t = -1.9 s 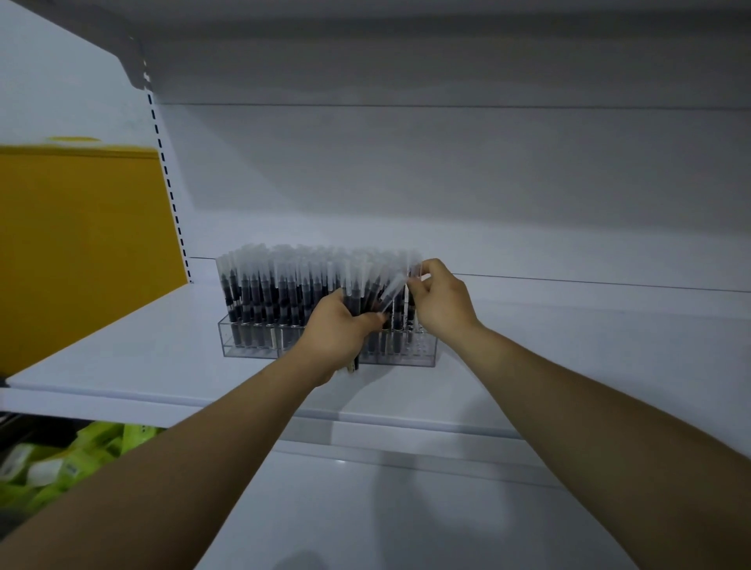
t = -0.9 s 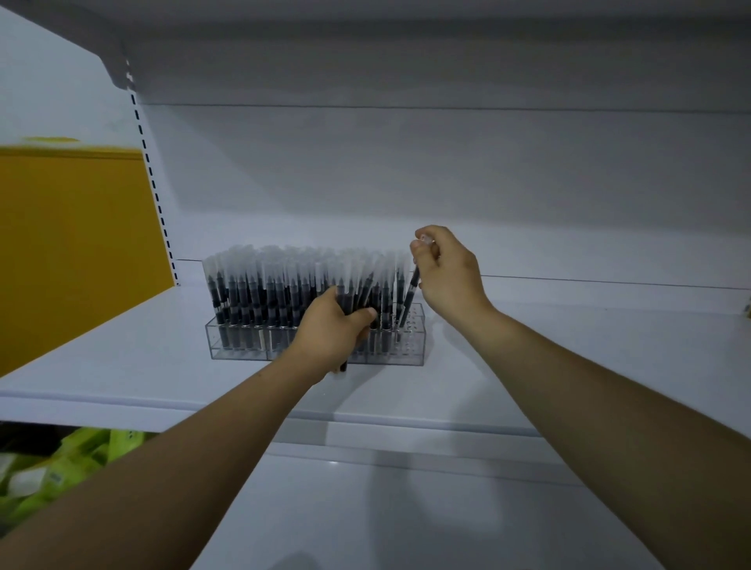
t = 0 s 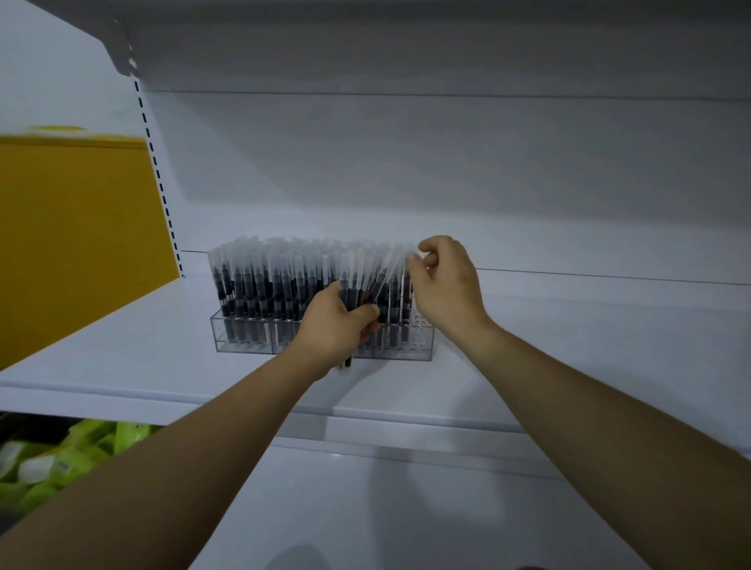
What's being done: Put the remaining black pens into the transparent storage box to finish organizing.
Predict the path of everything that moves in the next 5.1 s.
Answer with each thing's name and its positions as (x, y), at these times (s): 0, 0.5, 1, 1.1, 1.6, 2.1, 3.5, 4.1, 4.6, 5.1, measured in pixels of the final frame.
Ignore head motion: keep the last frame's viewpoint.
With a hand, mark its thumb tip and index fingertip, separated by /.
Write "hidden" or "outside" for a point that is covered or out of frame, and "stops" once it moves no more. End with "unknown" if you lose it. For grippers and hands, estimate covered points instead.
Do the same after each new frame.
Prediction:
bunch of black pens: (357, 302) (360, 302) (364, 303) (364, 303) (364, 302) (378, 300) (371, 297) (379, 299) (371, 301) (368, 295)
black pen: hidden (424, 273) (409, 299) (409, 300) hidden hidden hidden hidden hidden hidden
black pen: hidden hidden hidden hidden hidden (439, 274) (423, 283) (423, 283) hidden hidden
black pen: hidden hidden hidden hidden hidden hidden hidden (437, 269) (422, 282) (422, 285)
left hand: (374, 303)/(365, 297) (375, 304)/(365, 293) (386, 301)/(377, 298) (385, 301)/(367, 290) (384, 300)/(366, 291) (399, 294)/(396, 291) (388, 291)/(382, 285) (394, 298)/(393, 298) (387, 302)/(382, 291) (383, 289)/(386, 290)
right hand: (408, 253)/(414, 248) (445, 231)/(442, 238) (410, 266)/(411, 273) (412, 264)/(413, 271) (408, 271)/(414, 276) (456, 226)/(458, 233) (436, 236)/(433, 251) (450, 227)/(445, 230) (424, 247)/(420, 250) (428, 237)/(426, 253)

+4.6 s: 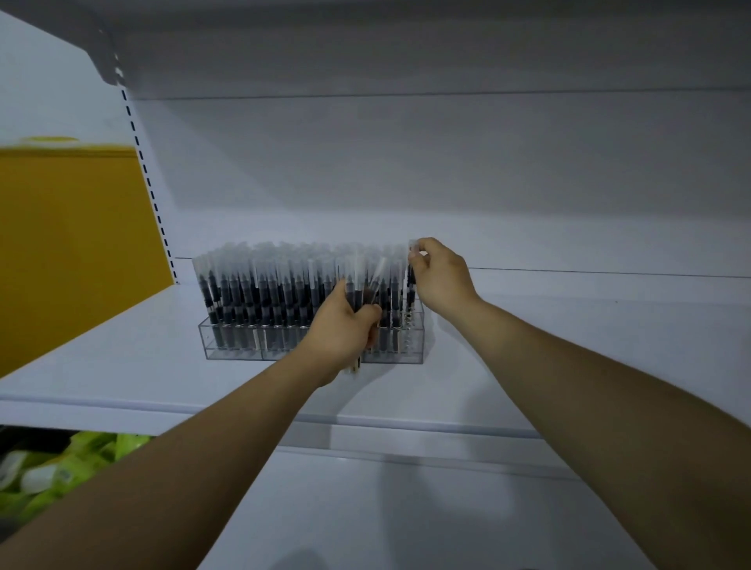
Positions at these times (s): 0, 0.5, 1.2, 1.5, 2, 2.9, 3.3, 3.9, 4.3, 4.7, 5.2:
black pen: hidden hidden (434, 265) (422, 274) (411, 291) hidden hidden hidden hidden hidden hidden
black pen: hidden hidden hidden hidden hidden (379, 298) (425, 270) (410, 296) (409, 298) hidden hidden
black pen: hidden hidden hidden hidden hidden hidden hidden hidden hidden (379, 308) (415, 285)
left hand: (376, 306)/(371, 295) (370, 292)/(373, 294) (380, 299)/(370, 300) (374, 293)/(375, 299) (369, 295)/(380, 296) (385, 289)/(396, 296) (374, 299)/(379, 297) (370, 302)/(377, 297) (372, 300)/(377, 295) (395, 302)/(399, 317) (381, 316)/(389, 317)
right hand: (413, 249)/(410, 251) (415, 239)/(414, 255) (447, 226)/(445, 227) (431, 237)/(428, 238) (412, 253)/(411, 259) (391, 262)/(390, 280) (437, 227)/(432, 233) (417, 265)/(414, 272) (413, 271)/(416, 269) (385, 272)/(381, 279) (419, 249)/(425, 253)

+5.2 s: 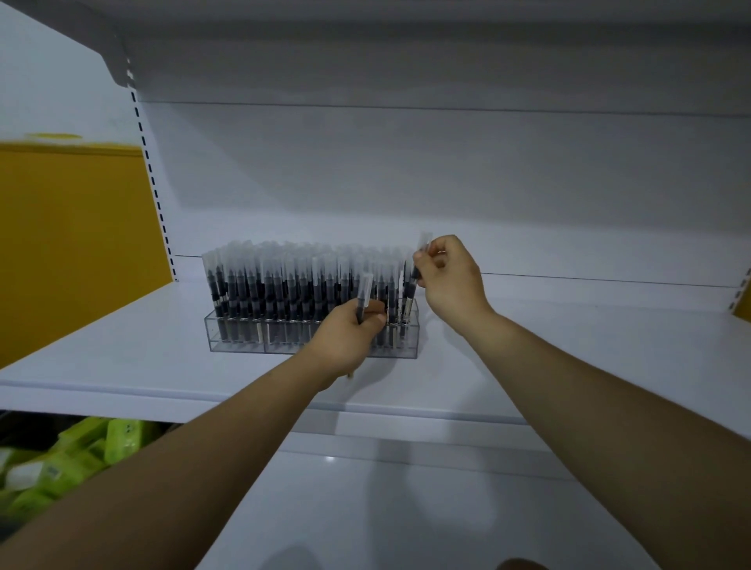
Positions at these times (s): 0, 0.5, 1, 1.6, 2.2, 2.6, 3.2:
black pen: (412, 283) (407, 300) hidden hidden hidden hidden hidden
black pen: (359, 320) (358, 317) (364, 316) (404, 286) (414, 279) (406, 301) (407, 305)
left hand: (381, 311)/(388, 312) (377, 310)/(383, 303) (381, 311)/(380, 331) (383, 349)/(364, 321) (347, 385)/(331, 356) stops
right hand: (416, 250)/(422, 254) (409, 268)/(415, 271) (372, 274)/(363, 280) (416, 242)/(409, 249) (419, 242)/(415, 243) (409, 264)/(408, 265) (406, 288)/(420, 279)

